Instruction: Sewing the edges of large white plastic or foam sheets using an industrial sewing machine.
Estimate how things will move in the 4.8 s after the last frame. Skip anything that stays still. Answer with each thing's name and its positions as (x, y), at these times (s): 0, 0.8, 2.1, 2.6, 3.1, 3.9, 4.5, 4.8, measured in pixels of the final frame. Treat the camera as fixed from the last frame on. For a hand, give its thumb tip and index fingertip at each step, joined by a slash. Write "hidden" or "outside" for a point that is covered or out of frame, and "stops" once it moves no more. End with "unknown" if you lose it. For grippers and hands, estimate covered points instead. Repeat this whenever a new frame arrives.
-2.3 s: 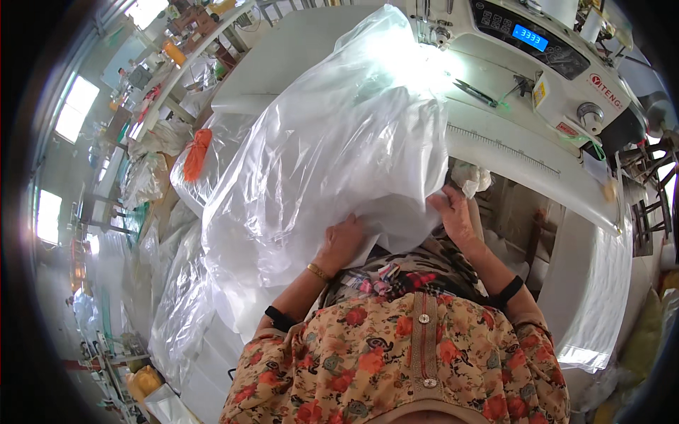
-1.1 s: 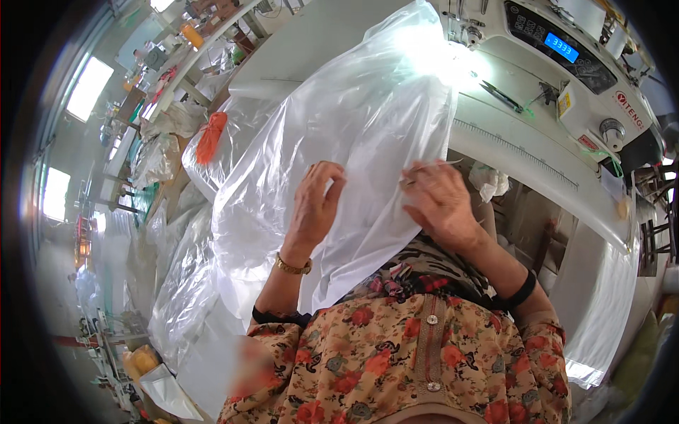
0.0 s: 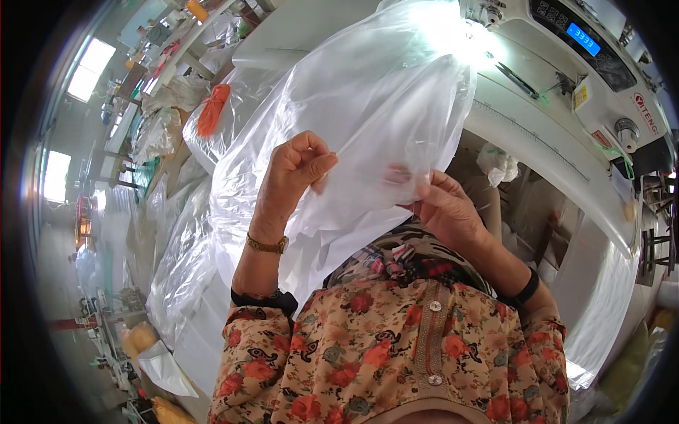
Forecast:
large white translucent plastic sheet: (339, 148) (362, 118) (354, 131) (353, 131) (351, 129) (343, 92) (324, 129) (329, 138)
left hand: (335, 156)/(325, 163) (316, 155)/(323, 152) (423, 161)/(426, 161) (411, 151)/(418, 157) (426, 163)/(430, 170) (392, 141)/(392, 137) (415, 181)/(419, 171) (415, 193)/(428, 162)
right hand: (419, 183)/(402, 174) (439, 142)/(441, 158) (428, 202)/(429, 188) (432, 213)/(425, 199) (423, 221)/(416, 197) (321, 141)/(315, 132) (468, 75)/(462, 73) (465, 69)/(462, 67)

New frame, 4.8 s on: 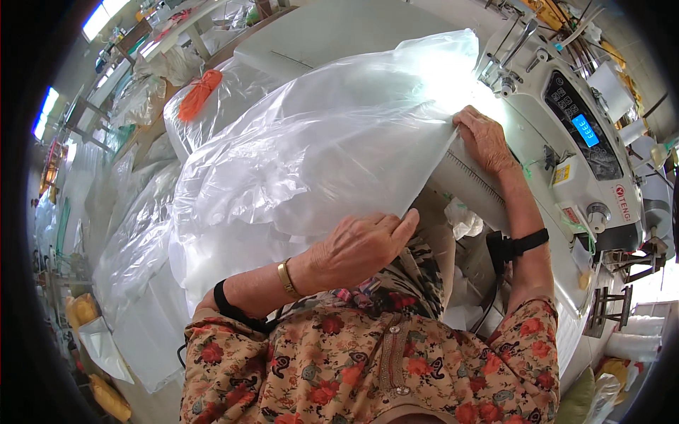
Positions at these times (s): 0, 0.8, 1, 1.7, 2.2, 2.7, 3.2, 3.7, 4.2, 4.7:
large white translucent plastic sheet: (313, 164) (348, 130) (345, 125) (343, 99) (339, 132) (337, 142) (329, 139) (340, 166) (331, 155) (347, 143)
left hand: (387, 241)/(406, 215) (392, 214)/(395, 214) (396, 199)/(395, 199) (452, 122)/(447, 124) (379, 109)/(379, 88) (358, 105)/(359, 90) (361, 102)/(360, 93) (354, 100)/(354, 90) (340, 137)/(334, 128) (307, 123)/(297, 129)
right hand: (461, 126)/(459, 123) (450, 130)/(463, 122) (443, 137)/(461, 120) (456, 140)/(457, 125) (482, 114)/(488, 121) (368, 198)/(359, 195) (325, 170)/(327, 165) (401, 301)/(400, 299) (395, 219)/(389, 194) (380, 157)/(374, 148)

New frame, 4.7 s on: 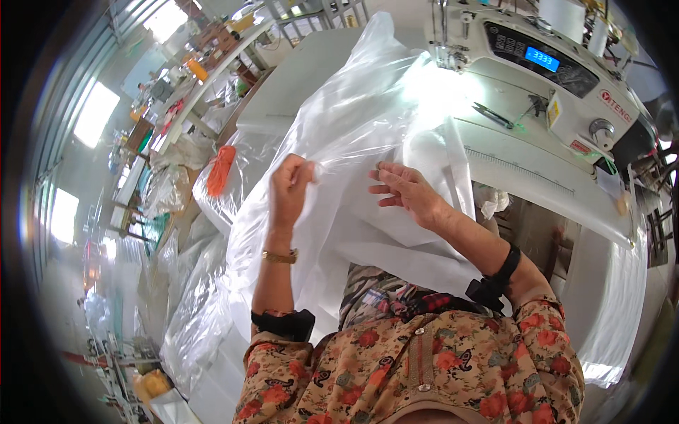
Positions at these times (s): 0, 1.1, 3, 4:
large white translucent plastic sheet: (350, 170) (327, 179) (335, 214) (340, 183)
left hand: (311, 165)/(306, 173) (290, 89)/(276, 107) (421, 239)/(420, 240) (386, 230)/(385, 227)
right hand: (380, 171)/(376, 166) (370, 203)/(361, 212) (430, 295)/(425, 291) (328, 231)/(326, 226)

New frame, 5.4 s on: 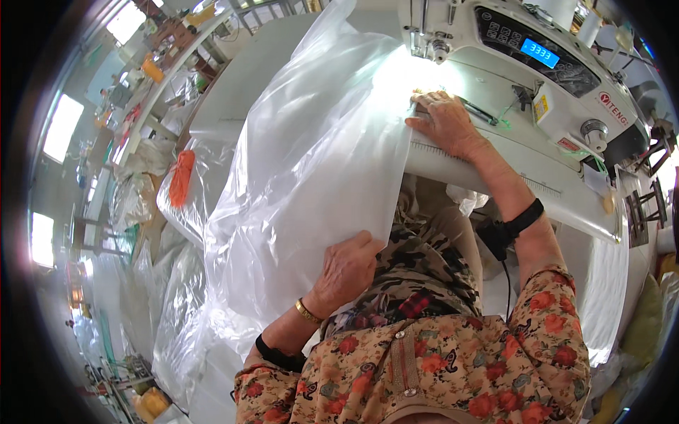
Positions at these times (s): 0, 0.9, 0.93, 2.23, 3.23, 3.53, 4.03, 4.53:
large white translucent plastic sheet: (308, 175) (303, 147) (302, 149) (325, 202) (322, 209) (312, 211) (305, 200) (295, 221)
left hand: (369, 255)/(382, 244) (398, 113)/(396, 120) (398, 109)/(396, 116) (393, 254)/(392, 253) (402, 270)/(400, 265) (395, 264)/(384, 265) (379, 275)/(376, 275) (385, 273)/(380, 274)
right hand: (407, 121)/(416, 95) (414, 118)/(415, 98) (415, 118)/(416, 98) (412, 249)/(403, 244) (397, 285)/(400, 286) (384, 286)/(387, 281) (330, 243)/(324, 239) (424, 129)/(416, 121)

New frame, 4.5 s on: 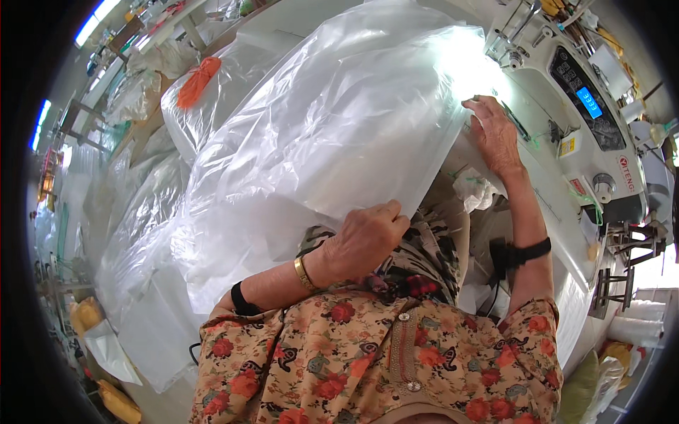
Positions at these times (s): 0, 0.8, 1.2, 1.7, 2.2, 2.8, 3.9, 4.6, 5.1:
large white translucent plastic sheet: (324, 148) (327, 132) (357, 112) (357, 91) (350, 82) (334, 86) (340, 80) (341, 76) (344, 73)
left hand: (397, 230)/(393, 228) (361, 223)/(374, 198) (392, 220)/(398, 220) (416, 169)/(409, 170) (458, 111)/(450, 116) (410, 86)/(418, 82) (455, 109)/(456, 97) (457, 95)/(449, 87) (461, 88)/(453, 86)
right hand: (472, 118)/(468, 108) (458, 99)/(459, 91) (459, 101)/(469, 98) (461, 103)/(468, 95) (462, 103)/(468, 92) (467, 107)/(469, 111) (473, 118)/(475, 108) (476, 102)/(476, 97) (431, 127)/(444, 97)

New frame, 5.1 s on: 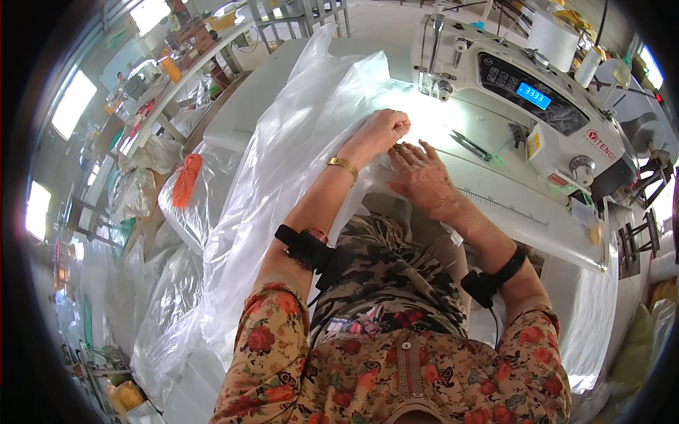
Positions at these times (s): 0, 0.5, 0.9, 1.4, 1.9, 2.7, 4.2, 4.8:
large white translucent plastic sheet: (297, 159) (304, 147) (305, 148) (298, 155) (299, 155) stops
left hand: (407, 132)/(400, 132) (409, 130)/(408, 127) (413, 140)/(407, 139) (411, 141)/(410, 139) (417, 142)/(411, 139) (415, 150)/(414, 146) (402, 175)/(408, 168) (394, 173)/(412, 164)
right hand: (389, 183)/(392, 150) (360, 174)/(379, 138) (359, 194)/(367, 165) (424, 180)/(422, 161) (408, 181)/(408, 174) (424, 174)/(427, 162) (418, 173)/(420, 165) (419, 172)/(422, 168)

